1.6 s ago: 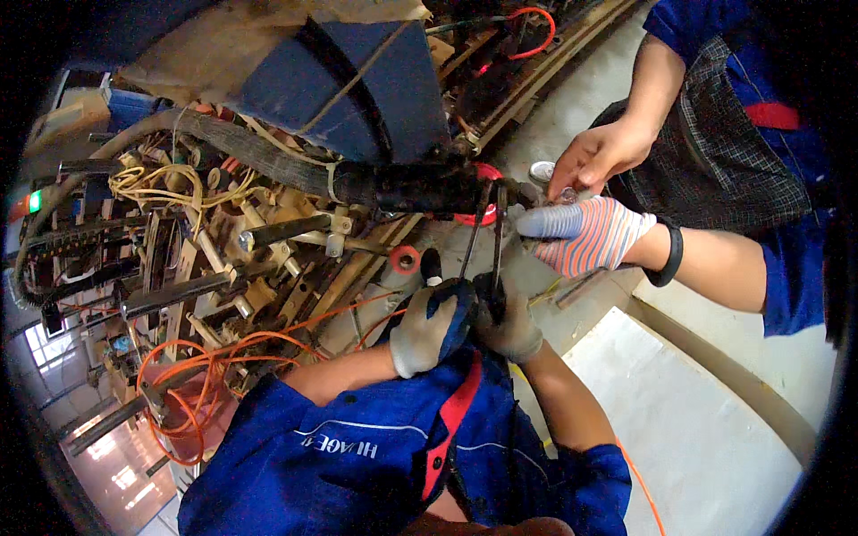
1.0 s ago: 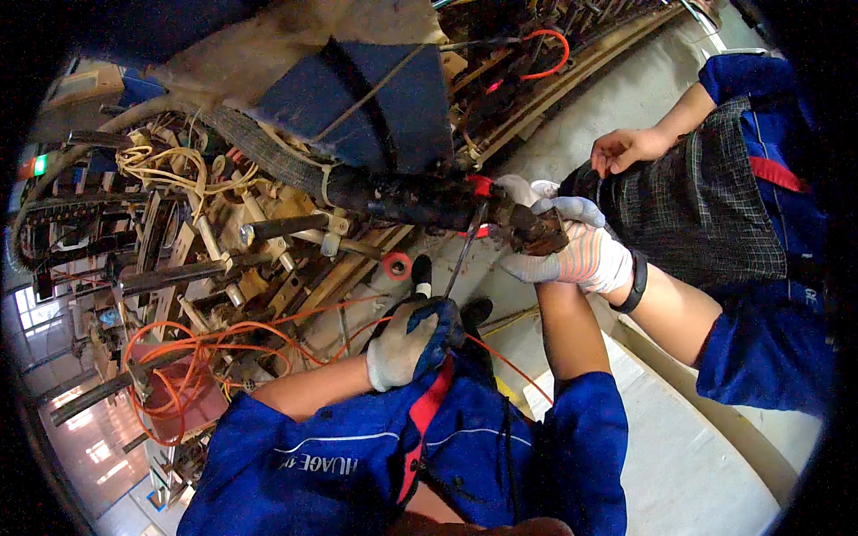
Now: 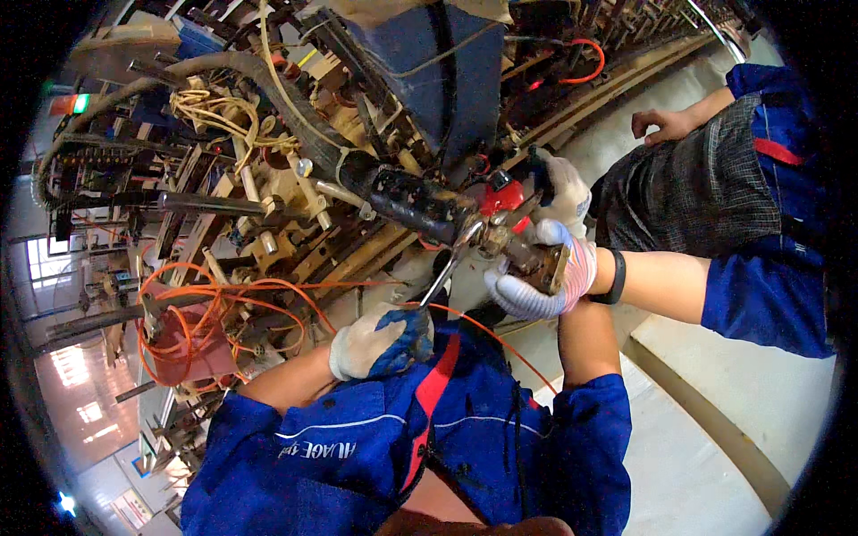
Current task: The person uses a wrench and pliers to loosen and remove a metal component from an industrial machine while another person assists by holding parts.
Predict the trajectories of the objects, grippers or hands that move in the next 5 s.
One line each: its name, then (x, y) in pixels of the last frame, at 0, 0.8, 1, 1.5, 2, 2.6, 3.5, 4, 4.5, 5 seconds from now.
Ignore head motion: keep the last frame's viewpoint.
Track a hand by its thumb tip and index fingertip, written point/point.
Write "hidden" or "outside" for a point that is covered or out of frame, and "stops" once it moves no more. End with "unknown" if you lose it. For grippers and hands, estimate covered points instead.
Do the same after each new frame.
shorter steel open-end wrench: (436, 288) (415, 311) (415, 307) (412, 307) (423, 305) (440, 289) (448, 271) (442, 278) (423, 287) (415, 303)
longer steel open-end wrench: (524, 208) (557, 200) (556, 195) (527, 224) (482, 243) (424, 337) (486, 286) (508, 252) (539, 199) (543, 223)
left hand: (416, 341)/(426, 341) (383, 347)/(394, 354) (380, 340)/(396, 347) (386, 335)/(399, 347) (396, 326)/(403, 335) (429, 310)/(427, 331) (428, 314)/(438, 295) (424, 325)/(427, 323) (395, 319)/(410, 326) (391, 329)/(399, 345)
right hand: (511, 231)/(484, 265) (525, 322)/(490, 311) (527, 343)/(491, 308) (536, 284)/(504, 242) (677, 93)/(574, 53) (355, 452)/(339, 425) (446, 347)/(461, 311) (519, 232)/(519, 203) (584, 151)/(588, 128) (613, 122)/(632, 98)

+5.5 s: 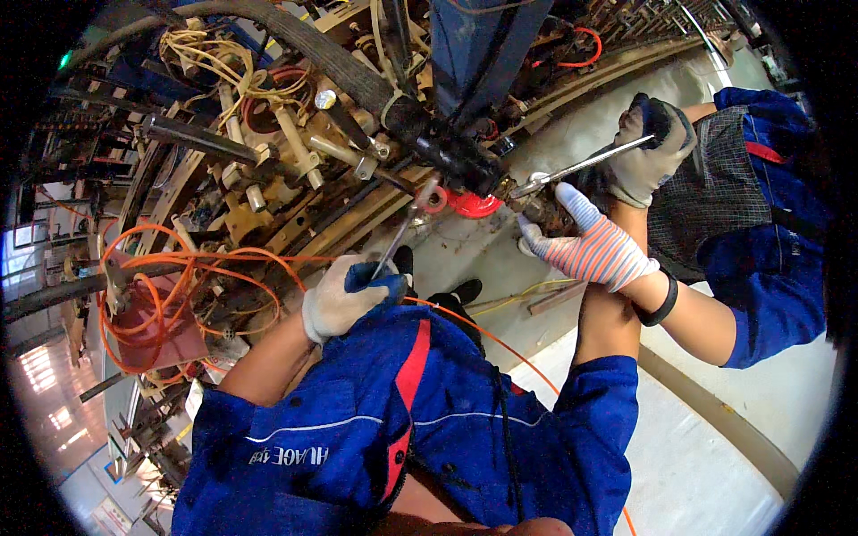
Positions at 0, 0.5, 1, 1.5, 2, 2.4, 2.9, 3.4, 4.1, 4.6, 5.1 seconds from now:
shorter steel open-end wrench: (387, 255) (432, 201) (427, 210) (436, 205) (441, 195) (445, 200) (443, 202) (437, 197) (445, 182) (443, 174) (452, 171)
longer steel open-end wrench: (582, 166) (585, 170) (562, 136) (529, 247) (503, 268) (487, 248) (479, 247) (474, 238) (478, 238) (477, 227) (489, 221)
left hand: (387, 283)/(399, 286) (467, 205)/(467, 201) (471, 230)/(464, 224) (468, 222)/(466, 214) (476, 208)/(476, 209) (461, 172)/(477, 181) (450, 154)/(478, 164) (448, 143)/(484, 153) (455, 129)/(497, 142) (445, 122)/(493, 129) (462, 113)/(508, 124)
right hand: (557, 190)/(534, 196) (566, 187)/(535, 202) (574, 195)/(536, 219) (516, 273)/(506, 261) (482, 326)/(480, 309) (451, 297)/(450, 285) (440, 290)/(442, 284) (433, 285)/(443, 276) (437, 275)/(452, 271) (434, 264)/(448, 258) (441, 259)/(465, 246)

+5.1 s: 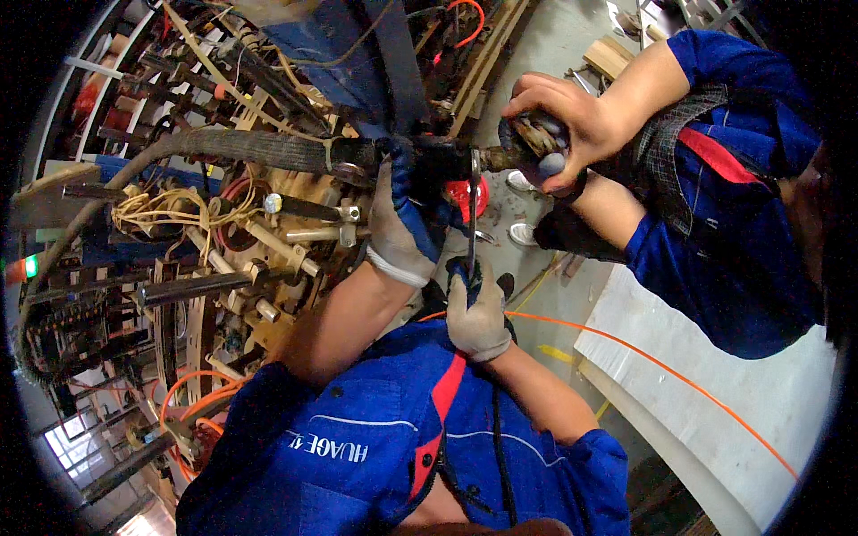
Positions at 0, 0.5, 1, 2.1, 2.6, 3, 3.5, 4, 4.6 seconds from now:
shorter steel open-end wrench: (413, 204) (409, 217) (412, 230) (410, 231) (410, 232) (412, 234) (412, 232) (409, 234) (407, 238)
longer steel open-end wrench: (473, 225) (469, 238) (466, 246) (464, 246) (464, 247) (464, 247) (464, 246) (461, 250) (463, 254)
left hand: (391, 150)/(436, 134) (387, 163)/(428, 147) (394, 166)/(435, 151) (394, 167)/(434, 150) (386, 165)/(434, 156) (387, 161)/(433, 157) (394, 168)/(435, 159) (385, 174)/(425, 162) (385, 178)/(423, 165)
right hand: (451, 282)/(465, 258) (448, 296)/(464, 275) (446, 304)/(458, 290) (450, 303)/(459, 290) (448, 306)/(456, 297) (443, 309)/(462, 290) (442, 305)/(458, 289) (442, 310)/(453, 298) (440, 314)/(462, 294)

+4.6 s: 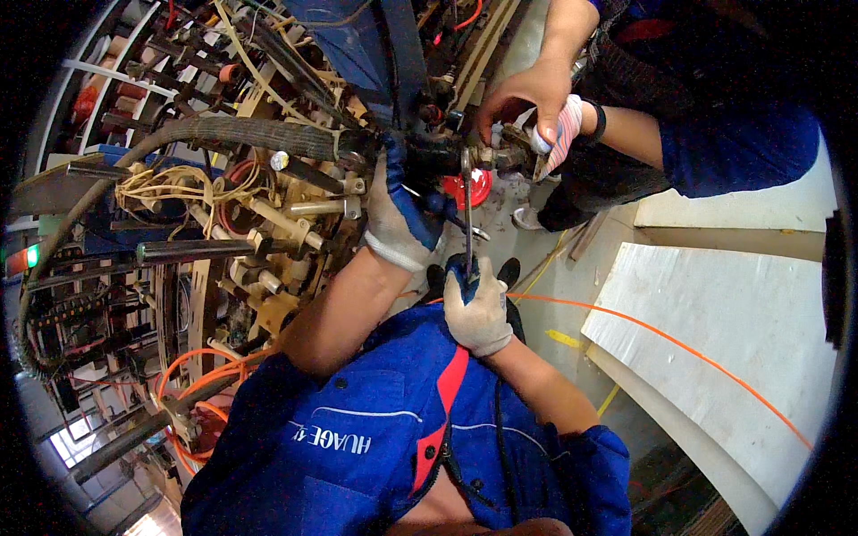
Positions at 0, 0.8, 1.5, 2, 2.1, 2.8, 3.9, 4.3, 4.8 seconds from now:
shorter steel open-end wrench: (413, 197) (414, 190) (414, 178) (418, 172) (419, 174) (417, 182) (422, 173) (431, 165) (429, 169)
longer steel open-end wrench: (469, 218) (473, 214) (477, 200) (478, 195) (479, 197) (480, 203) (483, 199) (487, 189) (482, 193)
left hand: (391, 138)/(428, 125) (393, 132)/(429, 117) (391, 121)/(435, 106) (396, 116)/(434, 107) (396, 119)/(434, 109) (393, 131)/(430, 115) (400, 132)/(442, 121) (404, 124)/(449, 114) (403, 119)/(446, 105)
right hand: (447, 280)/(469, 260) (454, 269)/(470, 255) (459, 255)/(465, 248) (460, 250)/(470, 242) (460, 252)/(472, 242) (460, 257)/(473, 243) (465, 249)/(471, 240) (470, 245)/(480, 225) (464, 255)/(477, 232)

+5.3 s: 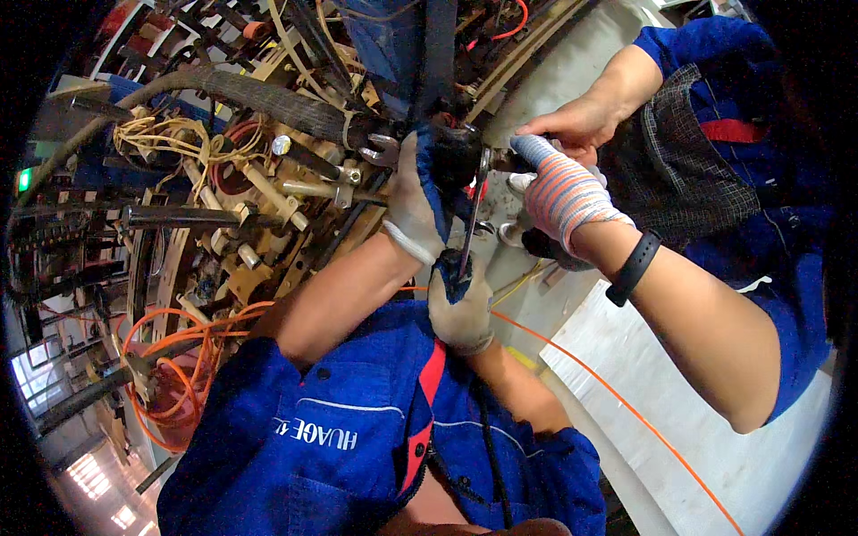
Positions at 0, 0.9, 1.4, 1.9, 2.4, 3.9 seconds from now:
shorter steel open-end wrench: (430, 192) (430, 185) (424, 195) (415, 226) (449, 230) (454, 219)
longer steel open-end wrench: (472, 218) (470, 211) (469, 218) (473, 223) (471, 229) (512, 296)
left hand: (410, 125)/(459, 128) (412, 127)/(461, 128) (409, 123)/(453, 125) (437, 203)/(453, 189) (477, 263)/(494, 231) (458, 201)/(465, 208)
right hand: (440, 272)/(450, 258) (447, 256)/(457, 243) (435, 269)/(448, 253) (445, 283)/(450, 265) (449, 279)/(461, 256) (510, 329)/(517, 307)

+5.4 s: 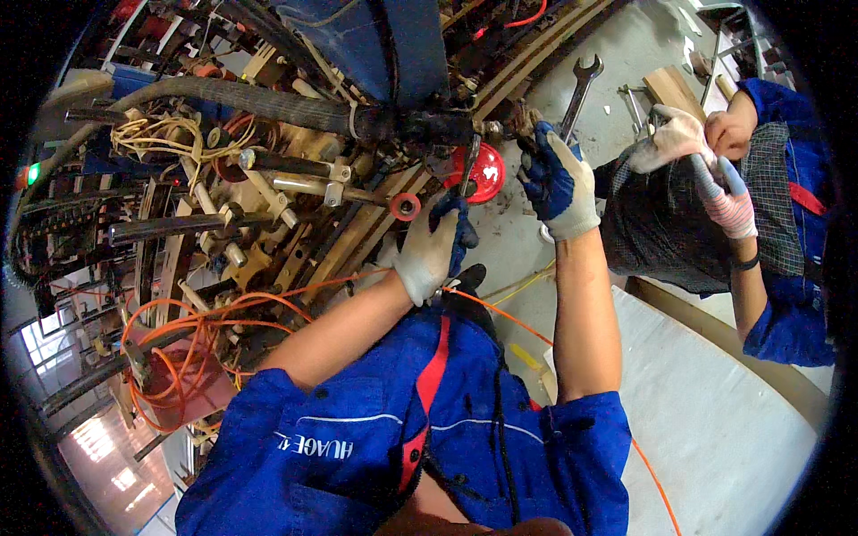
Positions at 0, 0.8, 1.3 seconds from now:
longer steel open-end wrench: (568, 121) (577, 158) (498, 222)
right hand: (552, 131)/(539, 123) (542, 205)/(542, 202) (477, 279)/(486, 249)

